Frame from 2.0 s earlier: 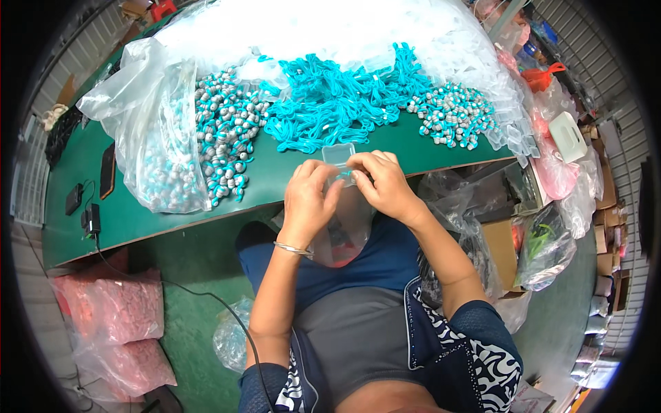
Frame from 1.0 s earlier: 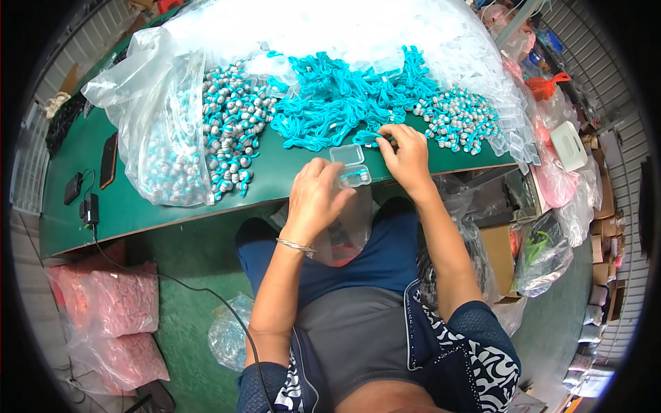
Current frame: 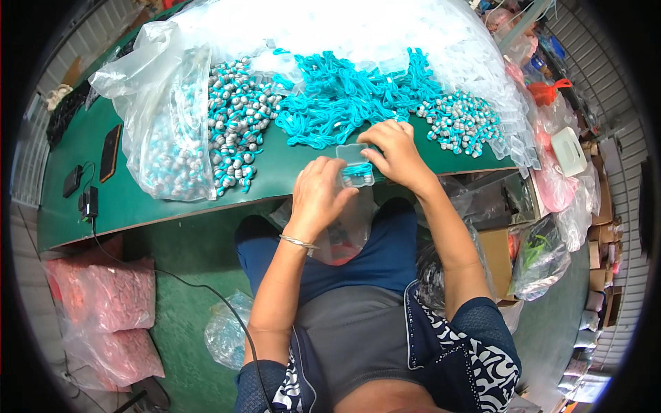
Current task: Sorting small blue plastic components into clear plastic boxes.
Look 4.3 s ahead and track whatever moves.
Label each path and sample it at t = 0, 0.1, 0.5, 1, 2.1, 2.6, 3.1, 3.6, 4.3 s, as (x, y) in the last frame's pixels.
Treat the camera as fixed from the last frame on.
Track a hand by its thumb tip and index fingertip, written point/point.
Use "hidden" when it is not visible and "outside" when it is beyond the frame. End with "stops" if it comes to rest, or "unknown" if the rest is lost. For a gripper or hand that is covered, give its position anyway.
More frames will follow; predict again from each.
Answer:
gray and turquoise earplug: hidden hidden hidden hidden hidden hidden (297, 165) (345, 169) (347, 174)
left hand: (350, 191)/(343, 161) (351, 189)/(341, 156) (356, 181)/(348, 163) (352, 186)/(342, 177) (257, 150)/(259, 138) (268, 149)/(272, 144) (291, 164)/(290, 156) (341, 172)/(341, 161) (350, 183)/(343, 153)
right hand: (368, 149)/(362, 139) (369, 152)/(366, 144) (361, 182)/(362, 162) (358, 166)/(355, 153) (367, 172)/(360, 167) (387, 164)/(375, 161) (431, 136)/(430, 128) (365, 175)/(366, 167) (376, 147)/(378, 146)

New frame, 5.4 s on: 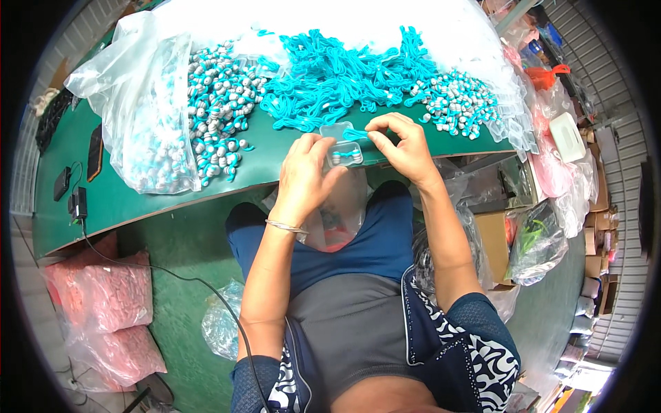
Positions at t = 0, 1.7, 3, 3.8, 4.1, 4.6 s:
small clear plastic box: (342, 146) hidden (343, 153) (346, 154) (345, 168) (354, 193)
coiled turquoise cord: (354, 134) (344, 151) (342, 151) (344, 154) hidden hidden
right hand: (371, 135)/(370, 130) (373, 164)/(360, 144) (360, 160)/(358, 149) (356, 168)/(355, 152) (350, 175)/(351, 157) (357, 155)/(355, 140)

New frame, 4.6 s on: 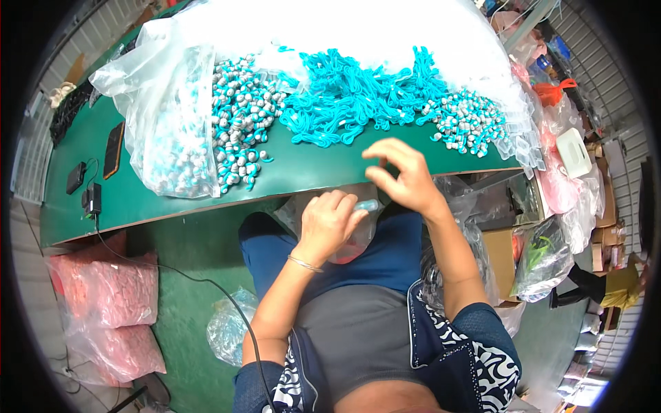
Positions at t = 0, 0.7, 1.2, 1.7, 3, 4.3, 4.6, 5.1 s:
small clear plastic box: hidden hidden (387, 78) (387, 84) (376, 151) stops
coiled turquoise cord: hidden hidden hidden hidden hidden hidden (421, 124) (376, 159)
gray and turquoise earplug: hidden hidden (279, 148) (312, 166) (372, 161) (374, 164) (376, 163) hidden
left hand: (361, 214)/(355, 201) (289, 167)/(285, 154) (275, 151)/(271, 147) (307, 168)/(304, 160) (370, 165)/(366, 156) (371, 174)/(367, 150) stops
right hand: (370, 170)/(368, 156) (382, 54)/(374, 49) (394, 94)/(391, 81) (395, 106)/(394, 97) (397, 162)/(398, 159) (431, 123)/(426, 116) (425, 129)/(424, 122) (387, 160)/(385, 154)

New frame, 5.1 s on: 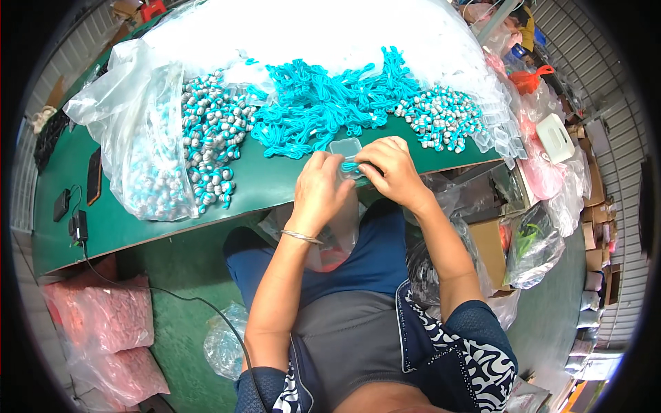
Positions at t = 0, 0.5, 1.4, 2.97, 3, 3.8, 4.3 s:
small clear plastic box: (349, 159) (350, 159) (352, 160) (354, 193) (354, 200) hidden hidden
small clear plastic box: hidden hidden hidden hidden hidden (365, 70) (340, 168)
left hand: (348, 182)/(341, 158) (348, 182)/(341, 158) (349, 181)/(342, 158) (347, 204)/(338, 195) (349, 209)/(340, 200) (238, 189)/(230, 174) (248, 178)/(249, 170)
right hand: (362, 165)/(359, 160) (361, 154)/(359, 151) (368, 153)/(363, 145) (353, 146)/(351, 137) (353, 125)/(353, 117) (360, 70)/(362, 58) (346, 190)/(344, 178)

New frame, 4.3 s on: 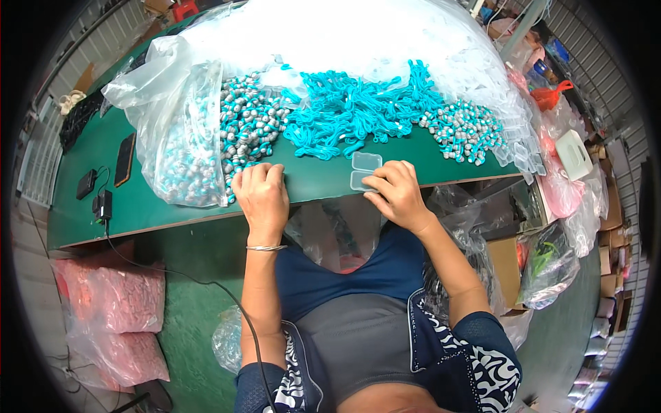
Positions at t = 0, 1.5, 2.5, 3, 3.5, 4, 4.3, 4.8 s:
small clear plastic box: (366, 172) (368, 170) (366, 177) (366, 177) (363, 177) (364, 177) (361, 178) (349, 173)
coiled turquoise cord: hidden hidden (355, 151) (370, 164) (360, 182) (368, 181) (362, 185) (354, 177)
left hand: (278, 175)/(280, 168) (360, 181)/(359, 175) (362, 199)/(357, 173) (364, 201)/(356, 174) (362, 202)/(354, 176) (363, 200)/(356, 177) (360, 202)/(352, 180) (346, 196)/(338, 171)
right hand: (370, 194)/(369, 182) (380, 187)/(375, 184) (367, 151)/(363, 145) (384, 167)/(380, 159) (374, 184)/(370, 179) (384, 179)/(375, 173) (382, 185)/(371, 178) (366, 179)/(362, 171)

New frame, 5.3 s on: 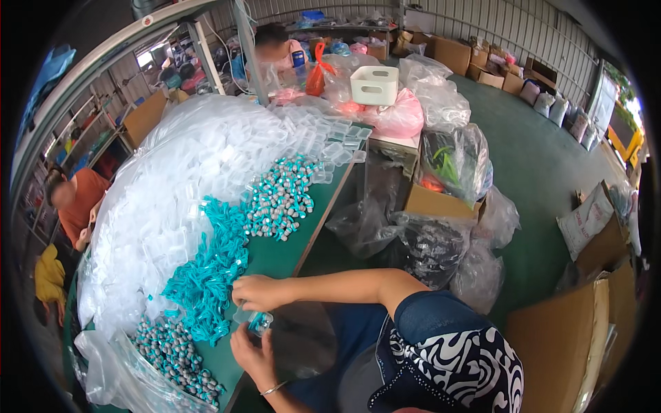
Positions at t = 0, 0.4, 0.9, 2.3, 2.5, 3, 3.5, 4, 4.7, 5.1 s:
small clear plastic box: (254, 320) (255, 328) (262, 326) (282, 328) (300, 344) hidden hidden hidden hidden hidden
small clear plastic box: hidden hidden hidden hidden hidden hidden hidden (210, 266) (258, 312) (258, 312)
left hand: (269, 332)/(243, 324) (266, 332)/(238, 323) (263, 329)/(250, 324) (275, 336)/(273, 335) (299, 346)/(293, 348) (288, 340)/(283, 337) (233, 334)/(223, 331) (236, 350)/(228, 347) (239, 366)/(230, 363) (236, 367)/(227, 360)
right hand: (245, 310)/(242, 305) (256, 320)/(252, 315) (268, 333)/(263, 323) (245, 305)/(246, 305) (248, 311)/(247, 313) (243, 305)/(241, 306) (188, 244)/(174, 223) (208, 245)/(198, 238) (256, 287)/(245, 281) (274, 241)/(270, 239)

